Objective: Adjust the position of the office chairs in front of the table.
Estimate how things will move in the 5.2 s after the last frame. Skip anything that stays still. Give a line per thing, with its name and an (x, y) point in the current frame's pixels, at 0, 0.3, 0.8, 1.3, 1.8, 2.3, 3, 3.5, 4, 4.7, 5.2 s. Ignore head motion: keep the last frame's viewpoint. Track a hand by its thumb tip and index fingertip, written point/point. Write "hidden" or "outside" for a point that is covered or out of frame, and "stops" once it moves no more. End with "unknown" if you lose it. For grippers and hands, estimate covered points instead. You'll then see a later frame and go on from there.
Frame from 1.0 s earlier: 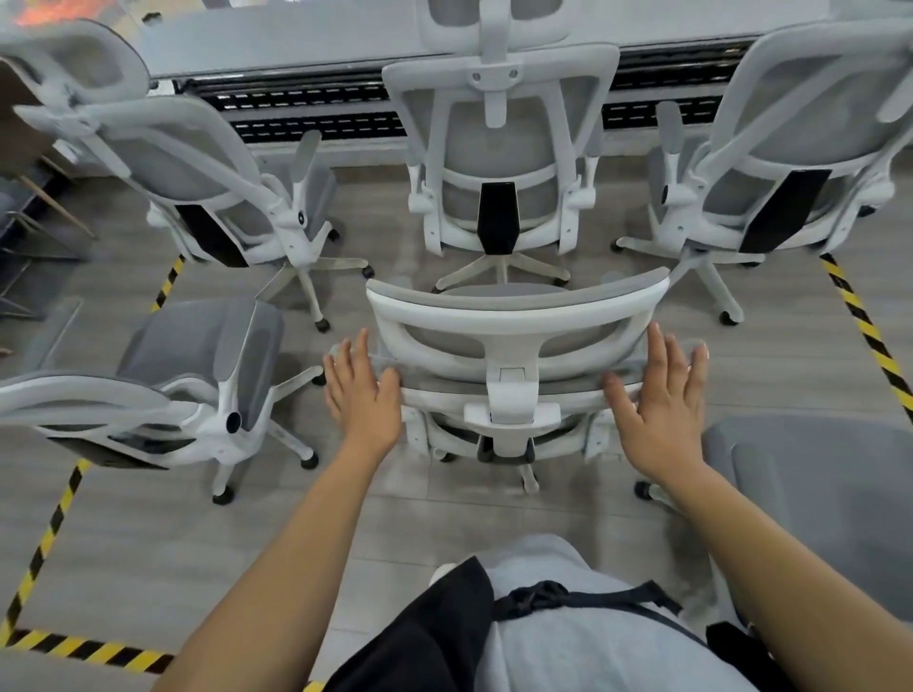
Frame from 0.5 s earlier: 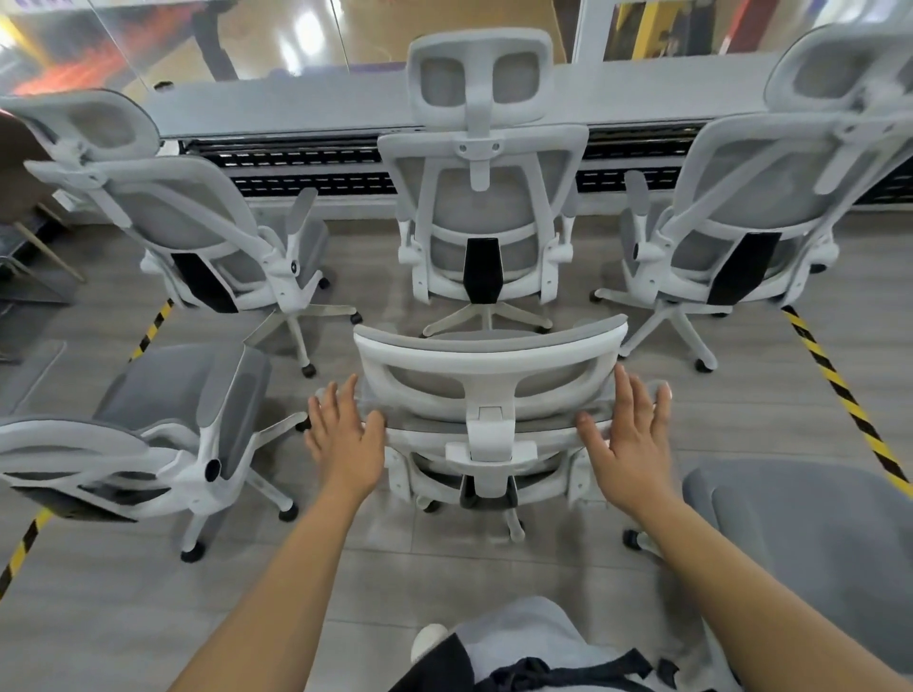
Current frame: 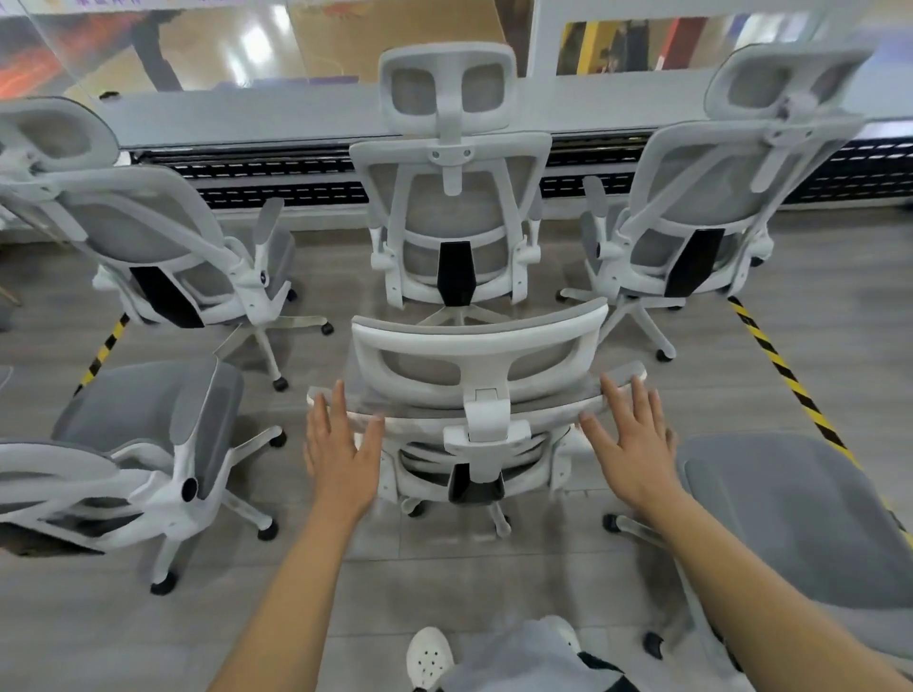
white and gray mesh office chair: (806, 549) (806, 549) (806, 549) (806, 549) outside outside outside outside outside (879, 373) (879, 375)
left hand: (376, 417)/(340, 381) (507, 490)/(478, 414) outside/(869, 622) outside outside outside outside outside outside outside/(905, 348) outside/(909, 350)
right hand: (585, 413)/(603, 377) (657, 526)/(687, 481) outside outside outside outside outside outside outside outside outside

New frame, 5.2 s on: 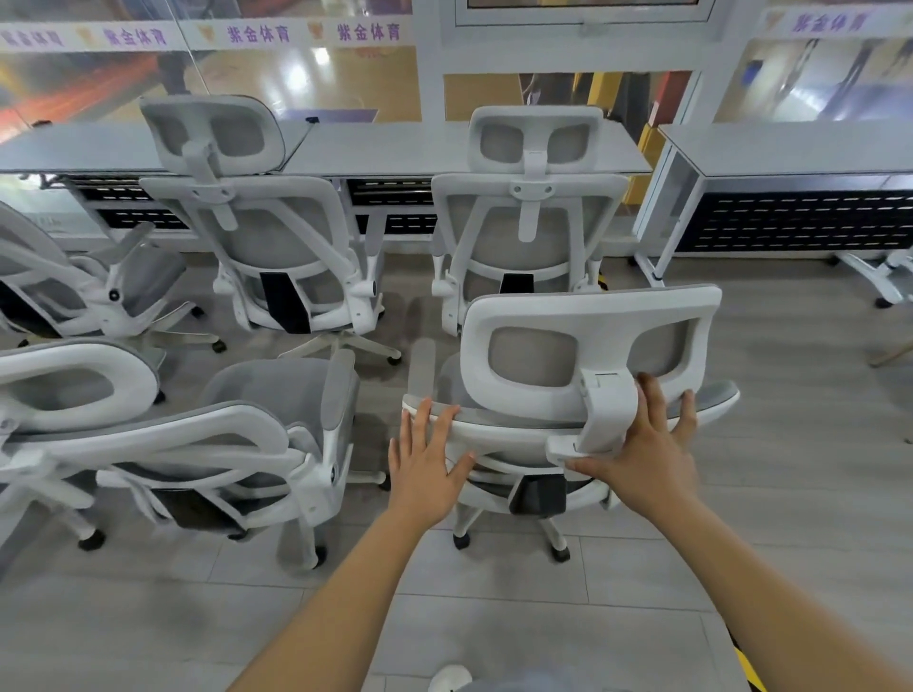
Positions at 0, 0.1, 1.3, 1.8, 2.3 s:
white and gray mesh office chair: (556, 428) (557, 431) (588, 448) (581, 435) (575, 441)
left hand: (472, 449)/(456, 405) (470, 453)/(456, 409) (470, 449)/(440, 419) (460, 441)/(440, 399) (450, 430)/(432, 397)
right hand: (566, 459)/(633, 371) (566, 462)/(634, 375) (734, 443)/(712, 431) (720, 447)/(699, 440) (712, 443)/(694, 433)

